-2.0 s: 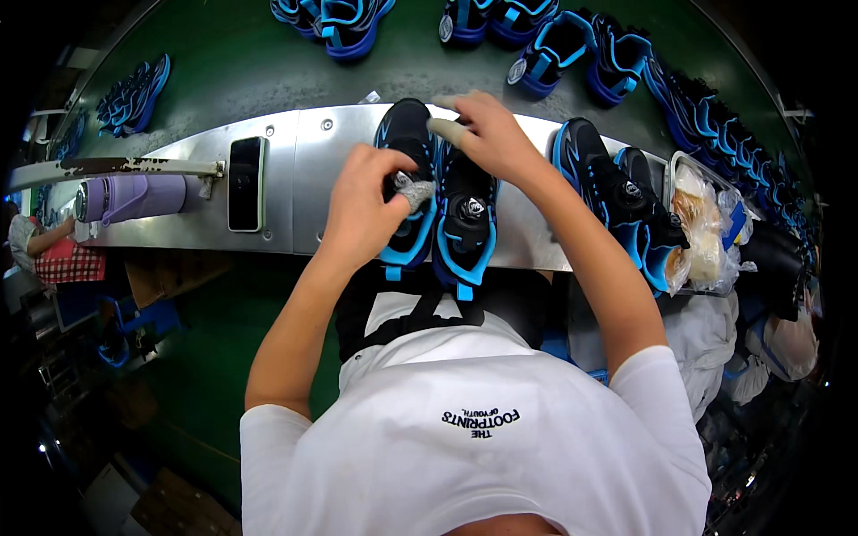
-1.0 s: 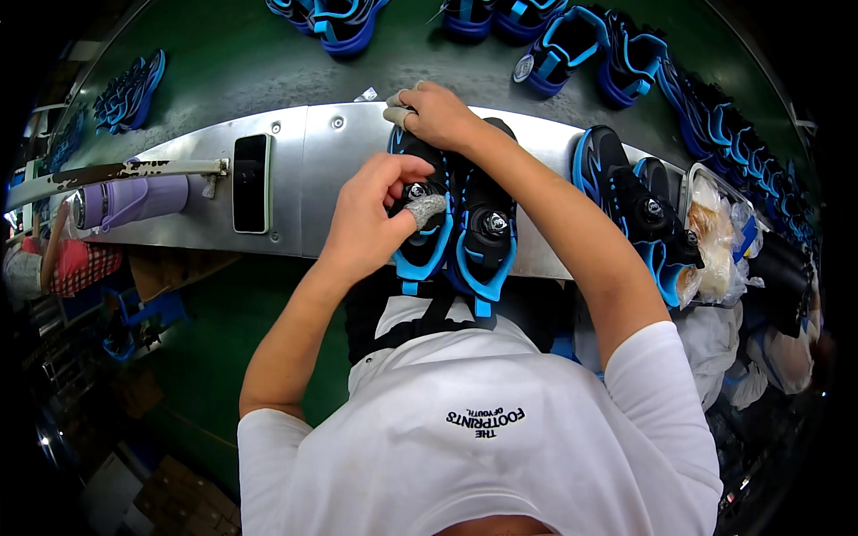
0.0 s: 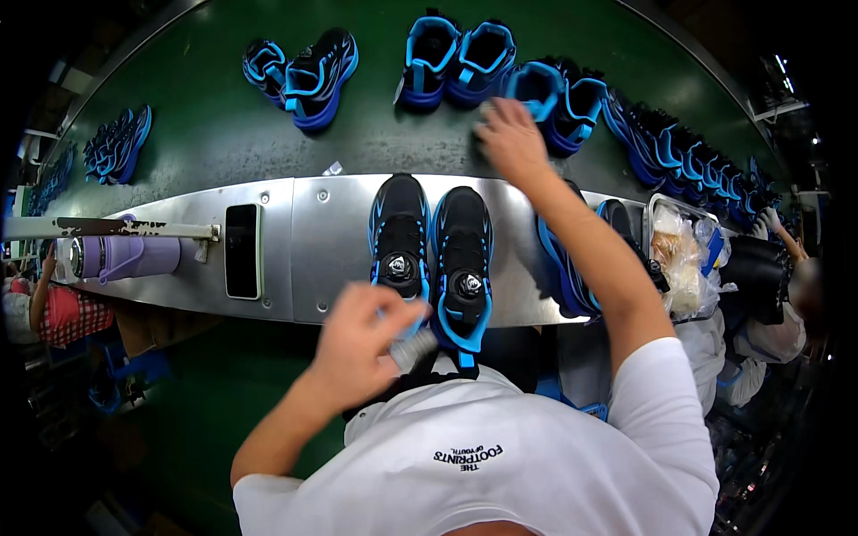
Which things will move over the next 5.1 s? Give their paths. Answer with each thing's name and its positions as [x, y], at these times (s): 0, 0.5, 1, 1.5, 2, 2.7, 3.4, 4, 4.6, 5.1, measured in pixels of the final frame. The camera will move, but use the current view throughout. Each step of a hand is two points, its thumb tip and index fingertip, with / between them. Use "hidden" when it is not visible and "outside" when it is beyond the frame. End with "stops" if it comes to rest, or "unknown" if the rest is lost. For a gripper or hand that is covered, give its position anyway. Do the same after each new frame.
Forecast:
black and blue sneaker: [401, 248] [401, 232] [272, 73] [221, 155] stops
black and blue sneaker: [463, 268] [480, 263] [324, 69] [273, 141] stops
black and blue sneaker: [428, 60] [428, 60] [461, 55] [400, 262] [395, 269] [389, 263] [399, 263] stops
black and blue sneaker: [481, 62] [477, 47] [506, 45] [460, 221] [456, 256] [459, 255] [458, 262] [468, 274] [467, 268] [455, 272]
left hand: [418, 344]/[419, 312] [463, 339]/[475, 310] [309, 97]/[306, 79] [397, 281]/[389, 226] [393, 278]/[402, 241] [419, 297]/[420, 264] [404, 305]/[426, 289] [432, 314]/[426, 282] [442, 296]/[433, 273] [419, 260]/[422, 224]
right hand: [484, 140]/[486, 134] [413, 85]/[439, 62] [460, 89]/[482, 68] [469, 344]/[452, 315] [460, 224]/[448, 197] [493, 266]/[470, 226] [477, 288]/[451, 263] [474, 295]/[464, 269] [480, 274]/[464, 245] [453, 263]/[453, 207]

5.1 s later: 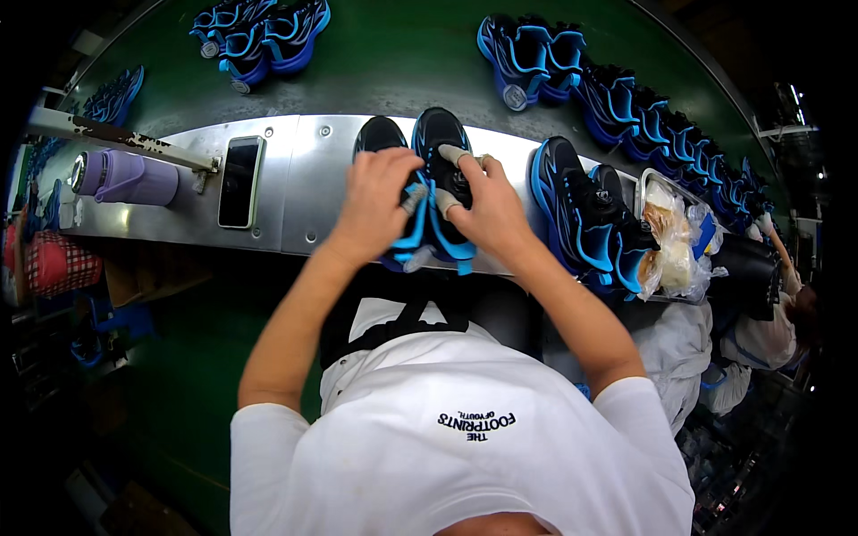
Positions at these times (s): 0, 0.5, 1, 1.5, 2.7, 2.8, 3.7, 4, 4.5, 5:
black and blue sneaker: [446, 185] [449, 191] [453, 192] [455, 191] [457, 191] [457, 192] [462, 192] [466, 191] [466, 192] [468, 197]
left hand: [412, 194]/[419, 158] [400, 218]/[413, 201] [395, 215]/[409, 196] [407, 222]/[380, 203] [477, 234]/[490, 224] [468, 233]/[480, 222] [474, 235]/[486, 223] [474, 234]/[483, 222] [475, 237]/[485, 223] [469, 251]/[491, 268]
right hand: [445, 203]/[450, 150] [465, 215]/[438, 194] [457, 207]/[437, 169] [459, 191]/[434, 162] [465, 201]/[440, 165] [476, 212]/[448, 182] [471, 211]/[454, 176] [471, 214]/[452, 178] [473, 212]/[465, 168] [489, 177]/[484, 149]

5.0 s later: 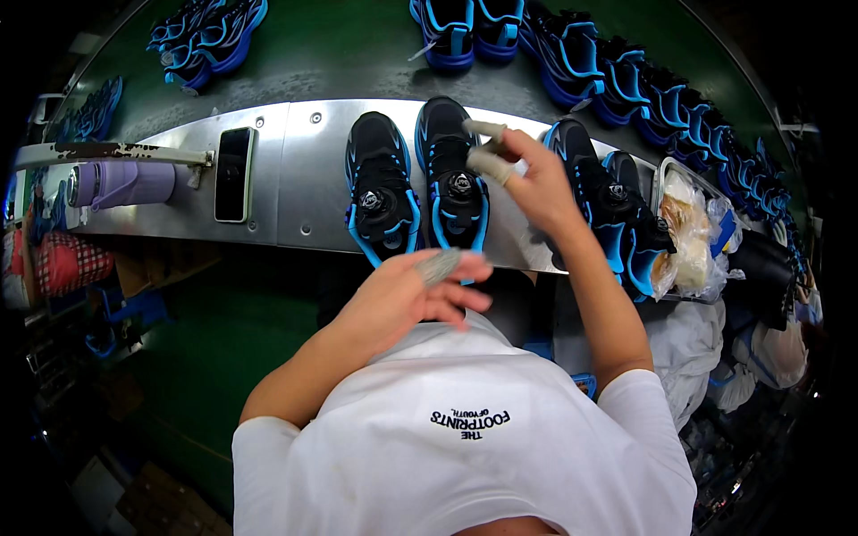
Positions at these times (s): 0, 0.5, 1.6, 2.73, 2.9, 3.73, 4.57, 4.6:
left hand: [447, 248]/[475, 264] [382, 216]/[391, 221] [369, 240]/[360, 232] [409, 240]/[406, 240] [407, 239]/[404, 237] [402, 238]/[409, 234] [394, 220]/[398, 195] [393, 220]/[398, 194]
right hand: [474, 163]/[470, 132] [379, 169]/[360, 152] [383, 219]/[349, 202] [393, 215]/[365, 187] [404, 206]/[375, 175] [395, 208]/[364, 175] [377, 140]/[382, 107] [376, 141]/[380, 108]

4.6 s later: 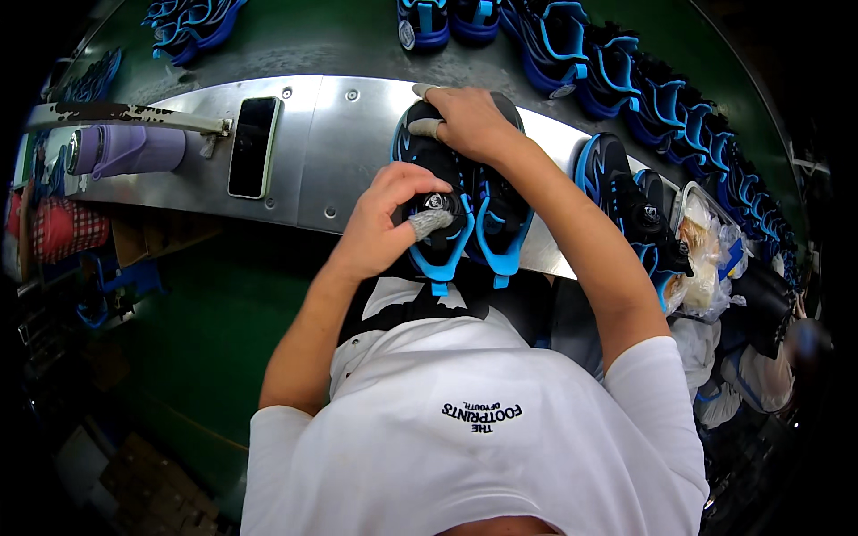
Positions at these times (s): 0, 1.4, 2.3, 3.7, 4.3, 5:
black and blue sneaker: [436, 192] [431, 190] [226, 27] [232, 23] stops
black and blue sneaker: [501, 192] [496, 188] [282, 2] stops
black and blue sneaker: [424, 21] [424, 21] [424, 21] [442, 177] [449, 180] [448, 186]
black and blue sneaker: [476, 17] [476, 17] [476, 17] [514, 169] [523, 172] [533, 190]
black and blue sneaker: [546, 47] [546, 47] outside outside stops
black and blue sneaker: [606, 78] [606, 78] [553, 13] [603, 33] stops
left hand: [433, 214]/[441, 187] [454, 290]/[496, 250] [258, 35]/[264, 23] [439, 176]/[458, 138] [444, 207]/[466, 199] [447, 184]/[457, 164]
right hand: [413, 125]/[419, 91] [514, 200]/[503, 160] [540, 65]/[521, 54] [529, 160]/[517, 119] [538, 212]/[517, 180] [509, 184]/[497, 164]

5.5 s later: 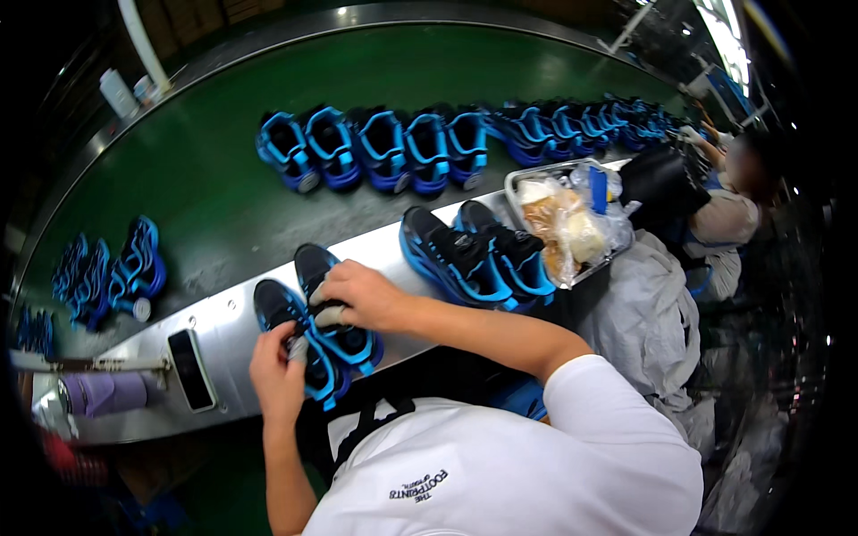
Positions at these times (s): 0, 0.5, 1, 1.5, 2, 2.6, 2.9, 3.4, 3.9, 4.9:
left hand: [300, 349]/[293, 332] [305, 353]/[298, 325] [303, 349]/[287, 324] [311, 352]/[299, 323] [304, 356]/[300, 329] [356, 381]/[367, 358] [352, 352]/[363, 338] [364, 355]/[372, 340] [346, 329]/[330, 332] [347, 339]/[342, 319]
right hand: [327, 320]/[316, 302] [332, 331]/[311, 311] [343, 340]/[312, 325] [343, 335]/[318, 319] [343, 327]/[317, 306] [351, 331]/[317, 309] [347, 328]/[317, 309] [346, 341]/[317, 316] [354, 349]/[328, 290] [356, 352]/[332, 300]

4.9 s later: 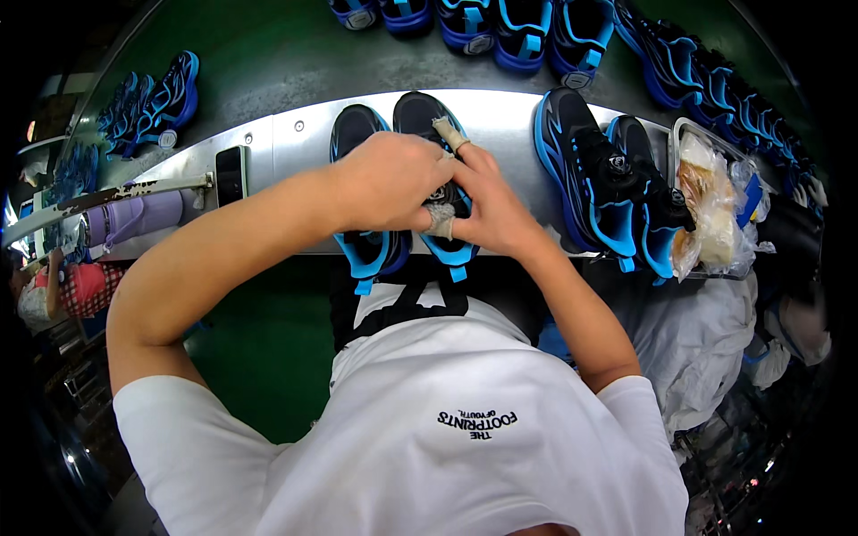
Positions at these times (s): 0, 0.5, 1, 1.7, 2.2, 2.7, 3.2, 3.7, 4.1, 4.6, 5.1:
black and blue sneaker: [366, 196] [366, 196] [360, 192] [362, 196] [351, 192] [285, 170] [184, 67] stops
black and blue sneaker: [436, 181] [432, 183] [427, 184] [432, 194] [419, 183] [365, 166] [225, 49] [218, 58] stops
black and blue sneaker: [354, 12] [354, 12] [354, 12] [354, 12] [354, 12] [354, 12] [354, 12] [312, 100] [342, 171] [364, 173] [370, 174]
black and blue sneaker: [406, 15] [406, 15] [406, 15] [406, 15] [406, 15] [406, 15] [406, 15] [369, 98] [413, 166] [432, 176] [433, 176]
black and blue sneaker: [465, 24] [465, 24] [465, 24] [465, 24] [465, 24] outside outside stops
left hand: [426, 210]/[430, 181] [435, 265]/[449, 246] [381, 216]/[375, 185] [359, 210]/[354, 175] [415, 277]/[418, 249] [331, 145]/[338, 181] [223, 36]/[216, 39] [357, 146]/[361, 131] [328, 189]/[312, 161] [367, 177]/[370, 144] [360, 211]/[386, 181]
right hand: [431, 227]/[425, 153] [442, 207]/[428, 169] [435, 188]/[429, 158] [374, 156]/[355, 135] [359, 209]/[338, 176] [461, 41]/[439, 33] [375, 11]/outside [418, 158]/[402, 145] [460, 170]/[428, 114] [447, 175]/[434, 142] [452, 190]/[429, 149]

